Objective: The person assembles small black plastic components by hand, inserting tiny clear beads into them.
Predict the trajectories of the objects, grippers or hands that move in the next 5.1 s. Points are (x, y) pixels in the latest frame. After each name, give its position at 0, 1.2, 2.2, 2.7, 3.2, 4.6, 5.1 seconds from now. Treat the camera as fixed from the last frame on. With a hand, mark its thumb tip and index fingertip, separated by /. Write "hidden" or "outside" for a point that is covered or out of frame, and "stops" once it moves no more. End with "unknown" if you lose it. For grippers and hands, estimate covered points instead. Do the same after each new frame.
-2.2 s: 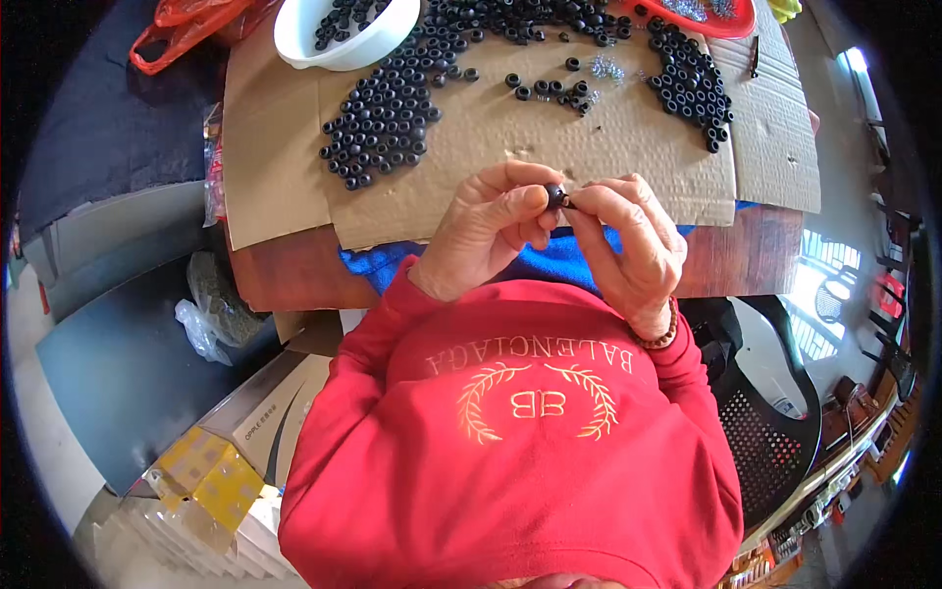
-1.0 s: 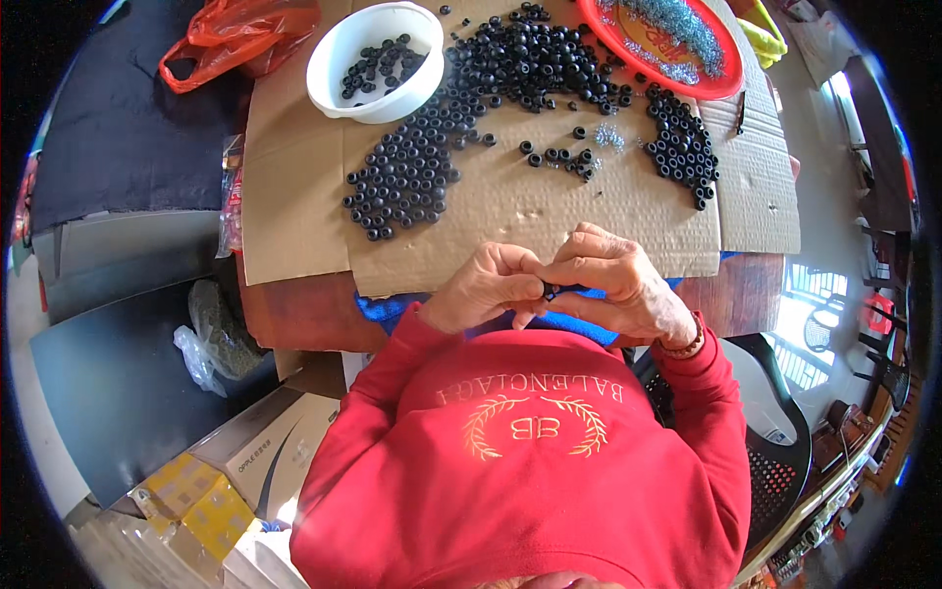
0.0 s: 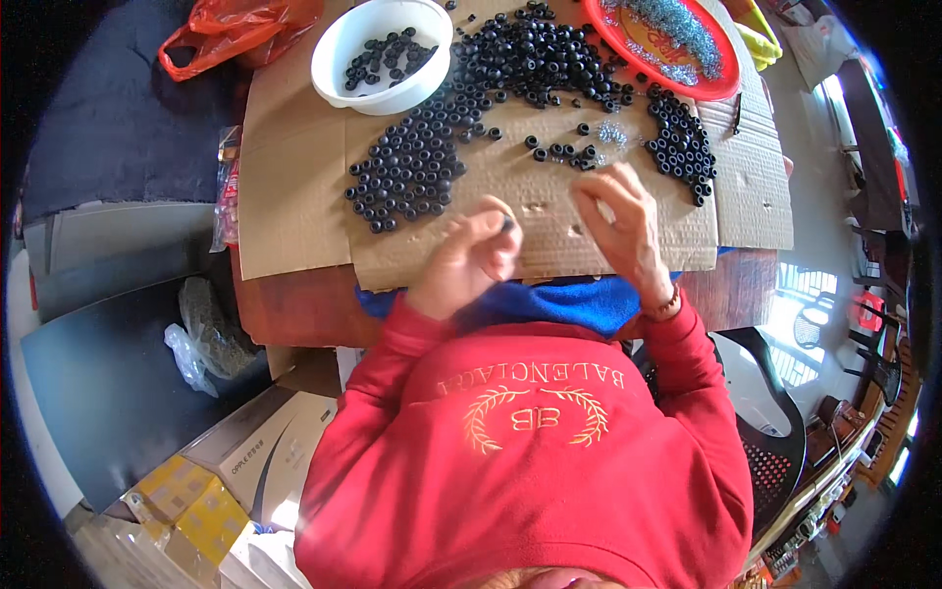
round black plastic shell: (531, 141) (525, 146) (527, 183) (545, 204) (563, 285) (557, 244) (560, 236)
small black plastic insert: hidden hidden hidden hidden hidden (572, 210) (587, 231)
left hand: (489, 217)/(501, 215) (529, 153)/(533, 144) (508, 190)/(516, 167) (522, 201)/(534, 187) (542, 283)/(556, 278) (541, 244)/(555, 233) (540, 230)/(553, 220)
right hand: (582, 195)/(577, 185) (571, 207)/(572, 204) (571, 201)/(572, 198) (563, 220)/(572, 211) (566, 294)/(577, 277) (578, 218)/(572, 202) (592, 239)/(588, 228)

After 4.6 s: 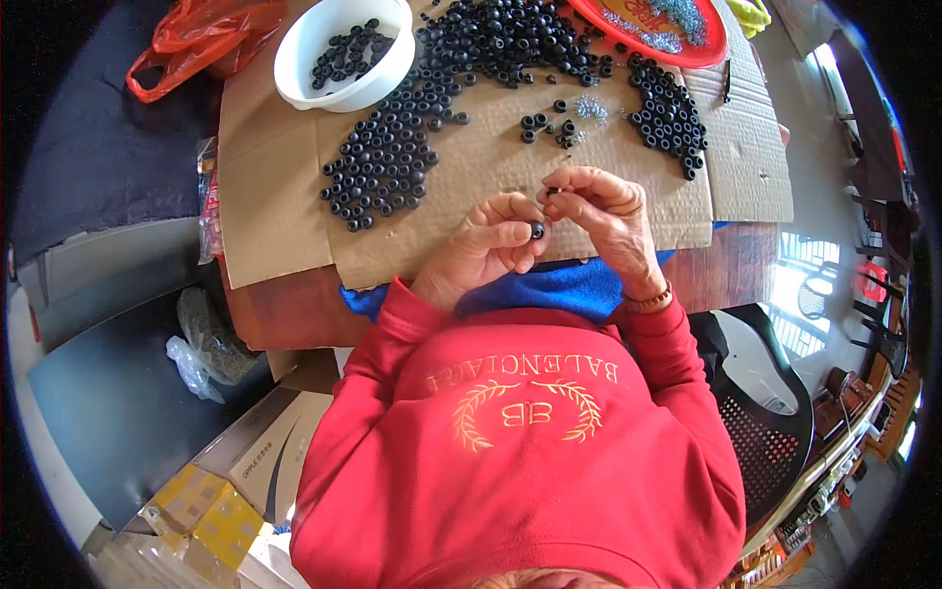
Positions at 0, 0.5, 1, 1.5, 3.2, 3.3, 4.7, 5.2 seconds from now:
round black plastic shell: (536, 230) (537, 219) (552, 230) (556, 236) (519, 248) (517, 245) (465, 185) hidden
small black plastic insert: (552, 191) (568, 213) (572, 240) (570, 244) hidden hidden hidden hidden
left hand: (520, 230)/(534, 218) (518, 215)/(532, 203) (531, 228)/(545, 215) (535, 233)/(548, 222) (515, 247)/(535, 258) (508, 240)/(535, 253) (448, 192)/(452, 179) (383, 74)/(361, 53)
right hand: (559, 199)/(551, 183) (574, 221)/(569, 209) (578, 247)/(586, 238) (571, 250)/(583, 239) (521, 270)/(534, 252) (513, 263)/(528, 248) (587, 158)/(585, 147) (602, 155)/(604, 141)

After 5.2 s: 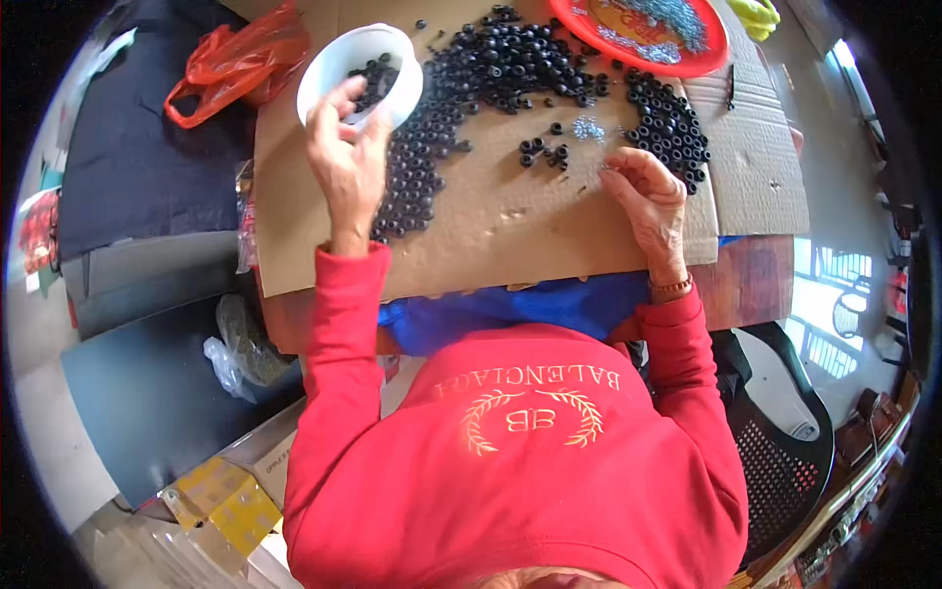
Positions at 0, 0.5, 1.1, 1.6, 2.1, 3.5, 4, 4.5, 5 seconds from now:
round black plastic shell: (525, 146) (525, 146) (525, 146) (525, 146) (525, 146) (501, 166) (500, 200) (515, 212) (525, 218)
tiny silvery spring: hidden hidden hidden hidden hidden hidden (600, 167) (550, 227) (544, 230)
left hand: (390, 109)/(370, 91) (563, 196)/(566, 198) (553, 182)/(566, 207) (574, 204)/(565, 192) (573, 197)/(578, 183) (485, 172)/(491, 155) (486, 205)/(493, 184) (495, 212)/(508, 197) (506, 221)/(516, 207)
right hand: (605, 175)/(606, 161) (580, 206)/(585, 196) (579, 203)/(576, 196) (582, 203)/(577, 197) (603, 181)/(604, 172) (602, 174)/(602, 168) (601, 172)/(601, 167) (552, 234)/(553, 226) (551, 238)/(553, 230)

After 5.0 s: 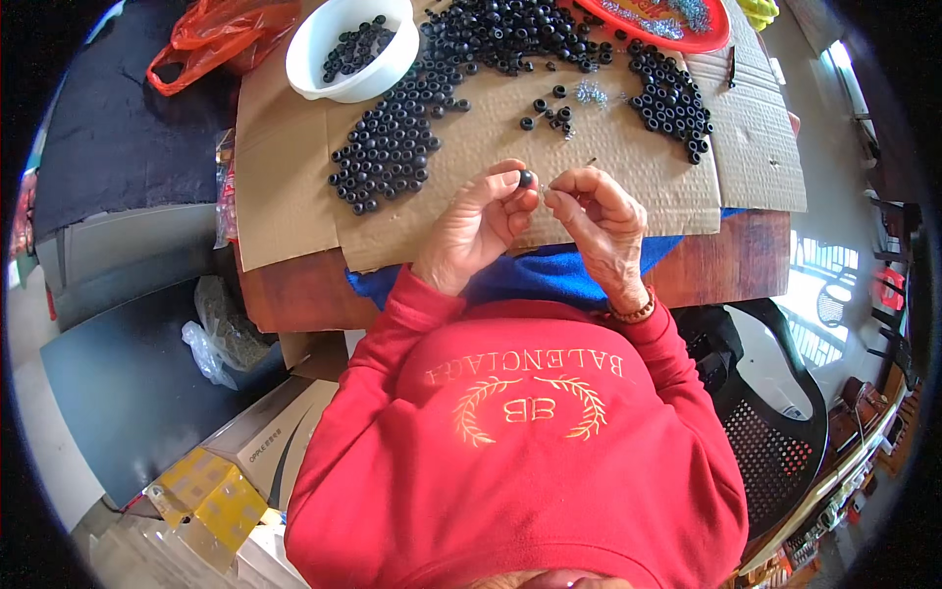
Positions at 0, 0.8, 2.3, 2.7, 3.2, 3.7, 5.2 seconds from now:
round black plastic shell: (524, 178) (526, 182) (533, 179) (540, 186) (537, 180) (544, 187) (552, 191)
small black plastic insert: hidden hidden hidden hidden (567, 160) (554, 181) (562, 197)
left hand: (504, 181)/(514, 167) (510, 181)/(519, 170) (516, 175)/(530, 161) (520, 181)/(538, 168) (520, 176)/(535, 165) (525, 186)/(535, 173) (532, 184)/(542, 177)
right hand: (551, 199)/(554, 191) (552, 200)/(555, 194) (578, 143)/(579, 136) (561, 125)/(558, 115) (570, 163)/(564, 152) (563, 191)/(561, 181) (570, 206)/(575, 196)

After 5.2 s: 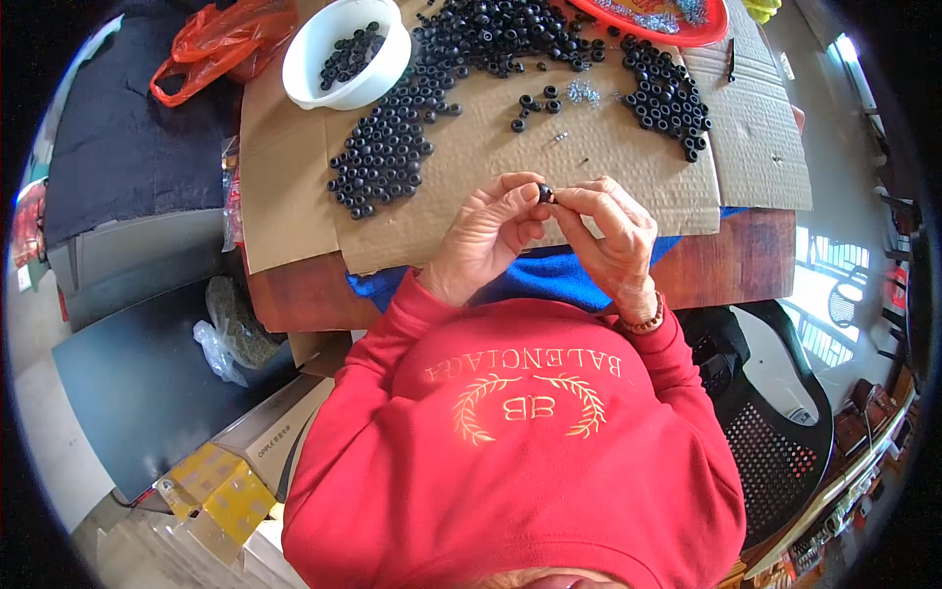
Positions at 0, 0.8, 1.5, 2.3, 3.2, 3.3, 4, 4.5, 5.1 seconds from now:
round black plastic shell: (543, 193) (545, 210) (531, 222) (532, 195) hidden hidden hidden hidden hidden
round black plastic shell: (517, 125) (517, 125) (517, 125) (517, 125) (517, 125) (517, 125) (501, 135) (497, 156) (522, 177)
left hand: (523, 186)/(534, 179) (527, 201)/(536, 188) (521, 219)/(527, 202) (513, 188)/(523, 177) (346, 65)/(332, 51) (393, 76)/(380, 57) (500, 150)/(502, 125) (483, 161)/(492, 140) (504, 179)/(514, 167)
right hand: (561, 208)/(565, 198) (550, 231)/(551, 201) (531, 234)/(539, 228) (544, 203)/(540, 197) (572, 145)/(570, 133) (574, 140)/(571, 129) (581, 139)/(579, 129) (579, 144)/(577, 137) (538, 188)/(543, 182)

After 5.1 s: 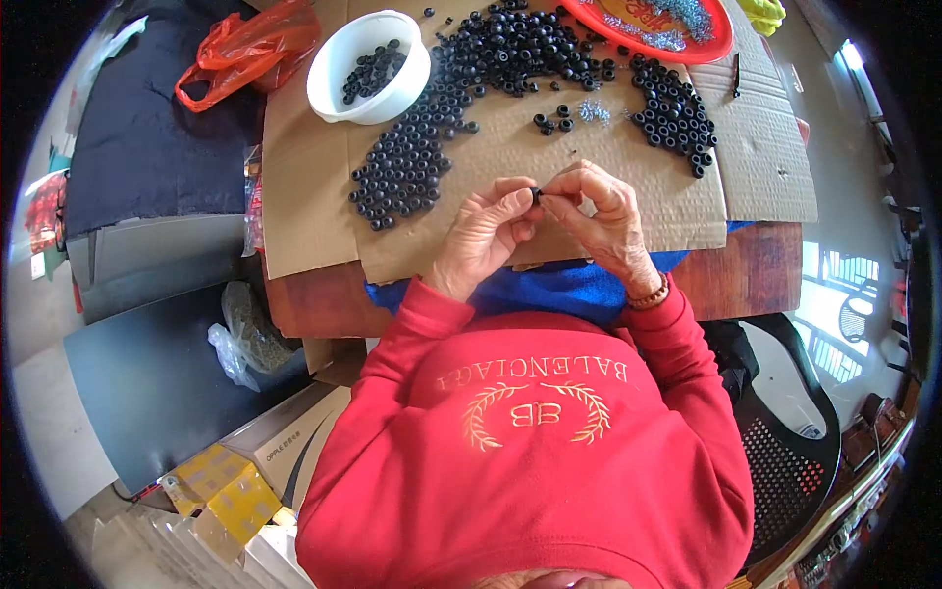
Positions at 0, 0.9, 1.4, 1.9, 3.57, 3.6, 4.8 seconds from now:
round black plastic shell: (534, 194) (541, 218) (541, 197) (547, 203) (552, 213) (553, 214) (560, 223)
small black plastic insert: hidden hidden hidden (548, 135) (585, 216) (583, 218) (570, 227)
left hand: (517, 196)/(527, 184) (531, 215)/(541, 204) (526, 192)/(543, 180) (534, 200)/(551, 190) (532, 210)/(544, 197) (532, 212)/(545, 199) (543, 220)/(551, 209)
right hand: (549, 205)/(554, 199) (547, 229)/(560, 216) (568, 145)/(565, 133) (558, 141)/(546, 127) (588, 226)/(587, 219) (588, 227)/(586, 222) (577, 236)/(579, 227)

